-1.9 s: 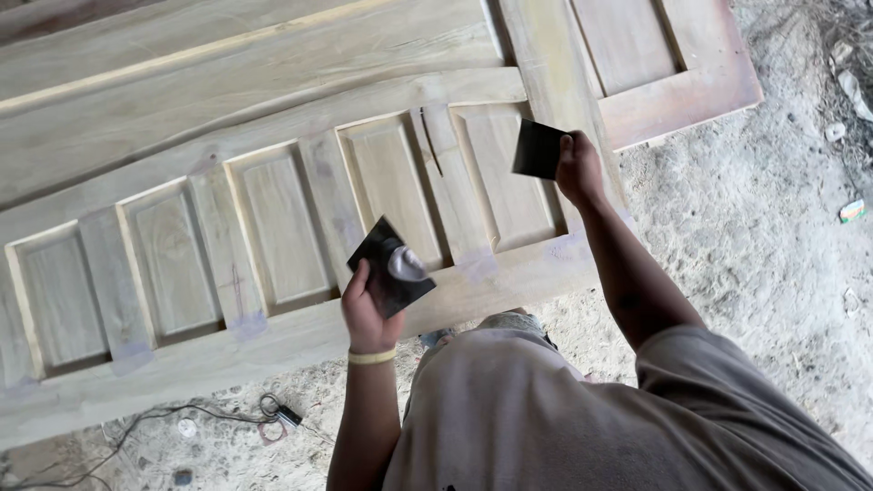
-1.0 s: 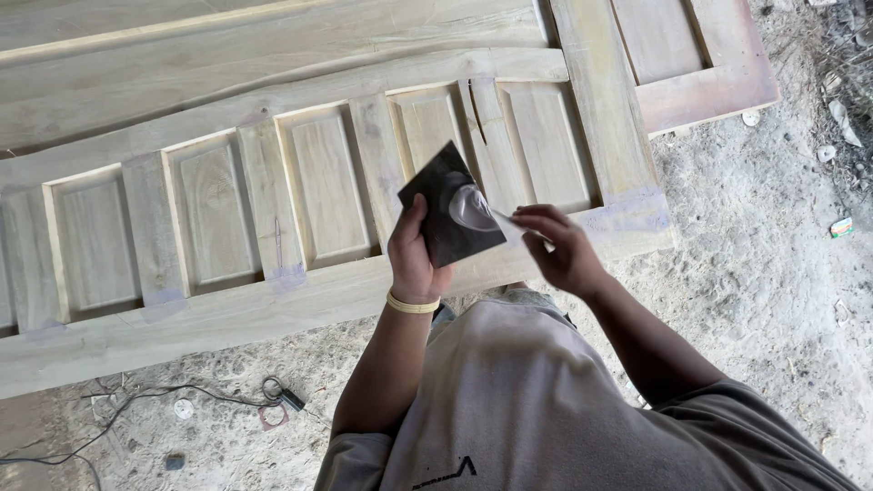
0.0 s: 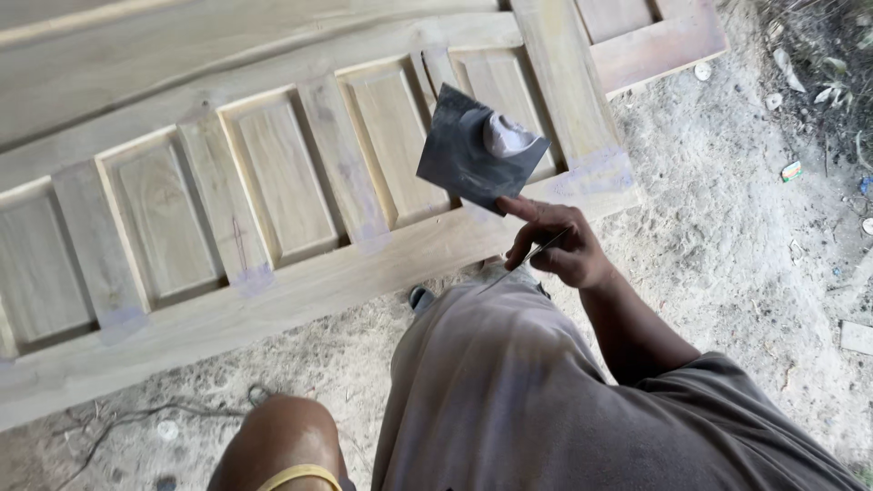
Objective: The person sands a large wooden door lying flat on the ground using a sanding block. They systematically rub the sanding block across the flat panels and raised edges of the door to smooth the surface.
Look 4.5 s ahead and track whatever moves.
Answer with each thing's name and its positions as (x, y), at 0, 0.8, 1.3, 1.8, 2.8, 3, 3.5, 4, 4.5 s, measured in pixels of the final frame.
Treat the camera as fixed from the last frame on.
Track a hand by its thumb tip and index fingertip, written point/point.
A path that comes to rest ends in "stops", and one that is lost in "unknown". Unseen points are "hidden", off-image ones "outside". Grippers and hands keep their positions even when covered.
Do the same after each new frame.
large dark metal plate with putty: (482, 149) (544, 111) (595, 83) (563, 92) (455, 278) (450, 280) (433, 277) (420, 283) (416, 338)
small dark metal putty scraper: (521, 261) (583, 215) (665, 158) (645, 80) (534, 60) (533, 49) (545, 71) (551, 74) hidden
left hand: (280, 281)/(266, 269) (388, 222)/(358, 214) (557, 79)/(568, 65) (540, 64)/(548, 70) (418, 273)/(419, 254) (415, 278)/(418, 259) (396, 276)/(402, 258) (384, 275)/(389, 256) (383, 344)/(383, 321)
right hand: (537, 258)/(507, 224) (596, 217)/(567, 167) (679, 157)/(646, 143) (658, 106)/(633, 96) (539, 69)/(519, 54) (539, 56)/(519, 41) (553, 81)/(533, 70) (564, 75)/(546, 66) (527, 30)/(527, 38)

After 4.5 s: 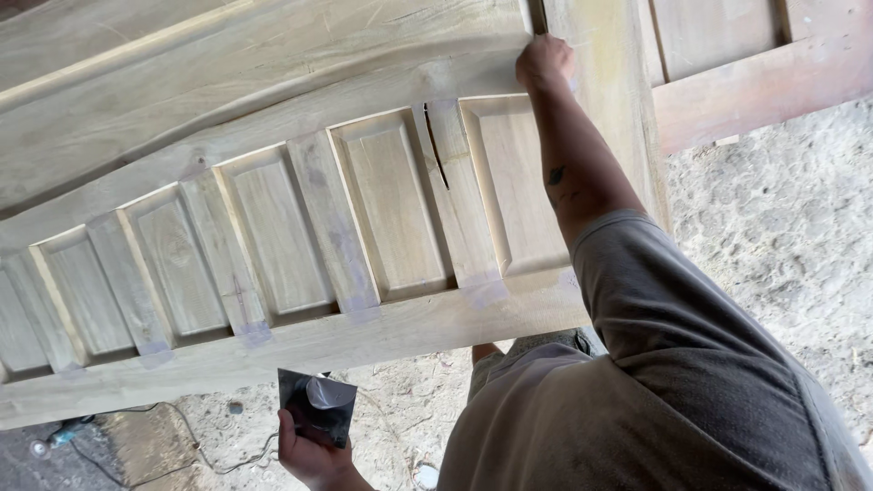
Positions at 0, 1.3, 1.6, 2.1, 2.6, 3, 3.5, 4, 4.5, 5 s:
large dark metal plate with putty: (316, 406) (304, 398) (306, 396) (316, 408) (349, 355) (375, 348) (353, 360) (350, 407) (420, 448) (432, 445)
small dark metal putty scraper: hidden (573, 78) (567, 97) (532, 69) (457, 157) (424, 396) (411, 411) (542, 166) (480, 104) (497, 112)
left hand: (278, 413)/(291, 384) (265, 398)/(280, 369) (271, 405)/(285, 376) (281, 418)/(295, 389) (310, 357)/(319, 324) (341, 337)/(365, 322) (329, 348)/(351, 337) (313, 413)/(322, 379) (391, 466)/(392, 434) (402, 465)/(402, 432)
right hand: (536, 51)/(538, 57) (586, 89)/(574, 74) (578, 69)/(572, 75) (542, 33)/(540, 39) (468, 171)/(457, 141) (431, 379)/(395, 407) (436, 428)/(392, 431) (576, 170)/(519, 174) (508, 100)/(473, 117) (514, 110)/(485, 119)

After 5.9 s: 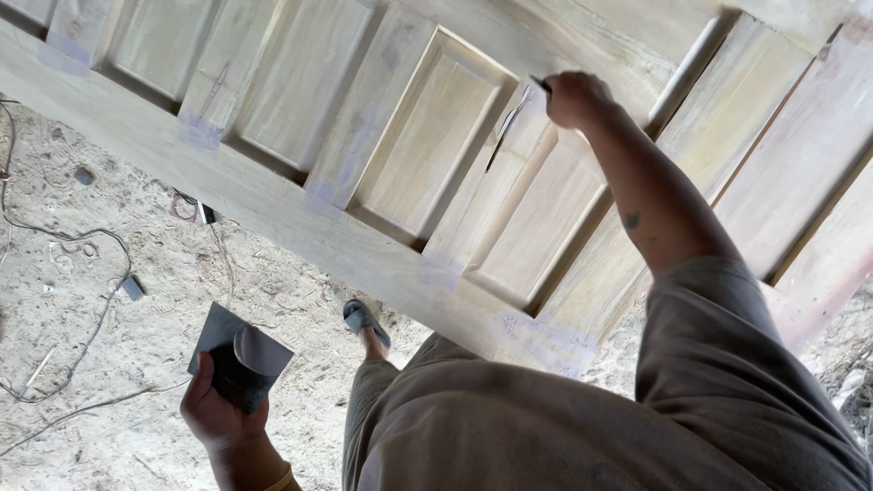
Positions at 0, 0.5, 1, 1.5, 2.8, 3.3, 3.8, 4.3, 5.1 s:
large dark metal plate with putty: (240, 357) (237, 336) (311, 271) (270, 332) (325, 328) (337, 341) (240, 300) (242, 384) (237, 393)
small dark metal putty scraper: (542, 85) (477, 143) (354, 351) (405, 329) (329, 461) (387, 430) (540, 182) (512, 148) (523, 173)
left hand: (197, 358)/(221, 331) (193, 332)/(219, 305) (286, 254)/(314, 243) (254, 302)/(283, 293) (298, 306)/(332, 303) (319, 320)/(339, 315) (206, 297)/(229, 267) (210, 386)/(230, 363) (204, 395)/(222, 373)
right hand: (555, 100)/(546, 91) (485, 165)/(488, 155) (367, 355)/(343, 353) (418, 317)/(445, 294) (322, 443)/(312, 455) (381, 427)/(350, 427) (551, 205)/(521, 183) (527, 165)/(494, 152) (534, 186)/(511, 178)

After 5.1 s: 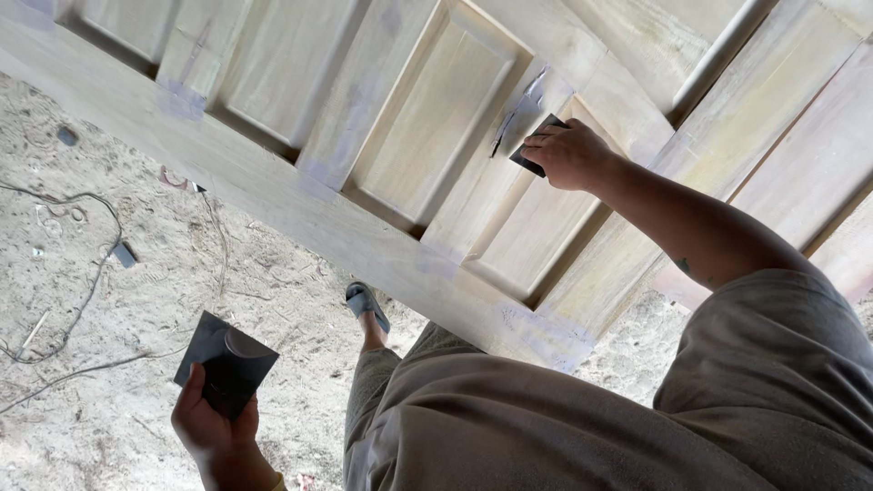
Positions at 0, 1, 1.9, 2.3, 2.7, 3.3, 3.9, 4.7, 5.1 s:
large dark metal plate with putty: (226, 364) (268, 304) (296, 251) (181, 257) (189, 297) (187, 302) (169, 312) (252, 312) (313, 303)
small dark metal putty scraper: (540, 145) (460, 201) (394, 323) (509, 154) (514, 147) (527, 109) (495, 138) (330, 317) (373, 224)
left hand: (190, 366)/(210, 343) (235, 297)/(264, 275) (275, 234)/(300, 227) (137, 248)/(168, 218) (151, 292)/(175, 271) (148, 294)/(172, 274) (135, 299)/(160, 276) (225, 294)/(258, 276) (290, 277)/(323, 264)
right hand: (551, 160)/(526, 149) (459, 213)/(444, 179) (409, 351)/(367, 329) (528, 183)/(491, 151) (529, 166)/(500, 150) (543, 129)/(524, 102) (511, 155)/(501, 133) (344, 333)/(306, 314) (375, 199)/(394, 184)

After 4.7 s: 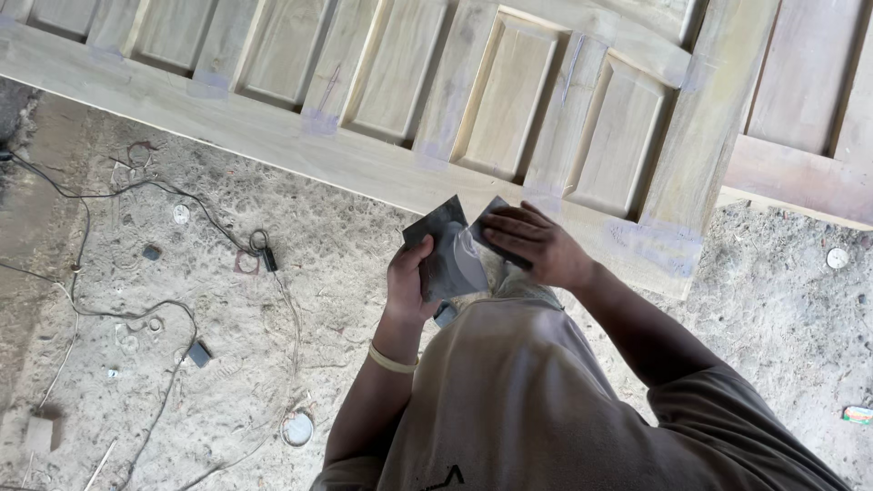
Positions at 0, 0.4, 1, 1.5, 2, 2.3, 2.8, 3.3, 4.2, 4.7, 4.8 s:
large dark metal plate with putty: (446, 251) (494, 217) (456, 143) (357, 118) (307, 113) (304, 80) (229, 145) (216, 185) (224, 168) (226, 164) (231, 166)
small dark metal putty scraper: (505, 232) (518, 145) (486, 88) (412, 66) (377, 94) (374, 87) (461, 44) (442, 34) (457, 44) (412, 54) (401, 56)
left hand: (427, 239)/(442, 223) (477, 198)/(489, 191) (441, 117)/(449, 137) (335, 104)/(353, 99) (285, 93)/(305, 86) (286, 62)/(304, 60) (198, 131)/(221, 121) (181, 174)/(203, 165) (191, 153)/(212, 143) (194, 155)/(214, 146) (202, 149)/(221, 140)
right hand: (514, 249)/(491, 230) (520, 120)/(522, 116) (472, 88)/(487, 56) (419, 79)/(439, 72) (389, 114)/(357, 90) (382, 116)/(356, 99) (474, 56)/(459, 36) (452, 58)/(442, 44) (468, 72)/(456, 53) (461, 37)/(461, 32) (447, 39)/(446, 29)

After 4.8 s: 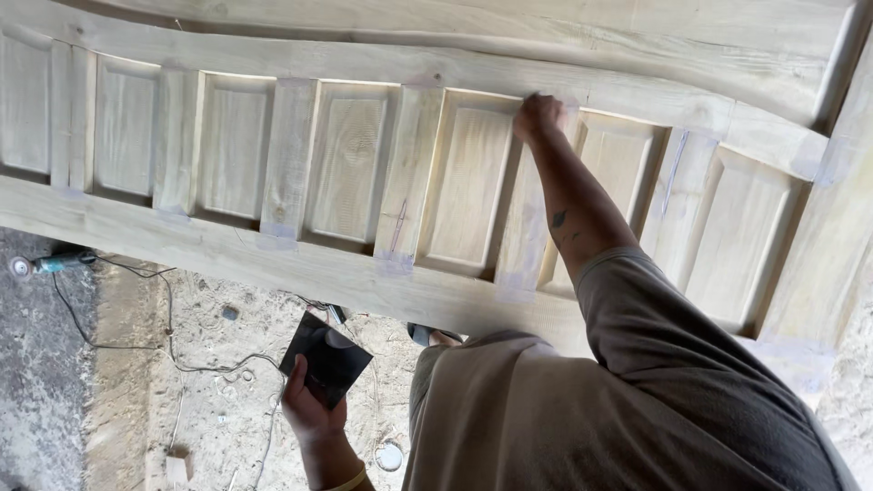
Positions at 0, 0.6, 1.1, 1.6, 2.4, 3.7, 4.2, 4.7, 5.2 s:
large dark metal plate with putty: (325, 359) (354, 287) (274, 330) (256, 356) (292, 297) (246, 370) (232, 376) (238, 379) (238, 372)
small dark metal putty scraper: (484, 188) (380, 325) (362, 289) (335, 314) (280, 371) (478, 83) (477, 89) (488, 87) hidden
left hand: (297, 353)/(311, 328) (337, 277)/(359, 264) (245, 320)/(269, 295) (232, 336)/(257, 319) (266, 286)/(287, 274) (215, 374)/(229, 354) (202, 383)/(213, 365) (208, 378)/(224, 358) (208, 379)/(222, 358)
right hand: (530, 109)/(527, 92) (387, 341)/(356, 330) (383, 278)/(368, 251) (314, 307)/(337, 272) (288, 376)/(263, 376) (471, 97)/(460, 74) (491, 105)/(477, 94) (504, 98)/(490, 83) (500, 79)/(502, 75)

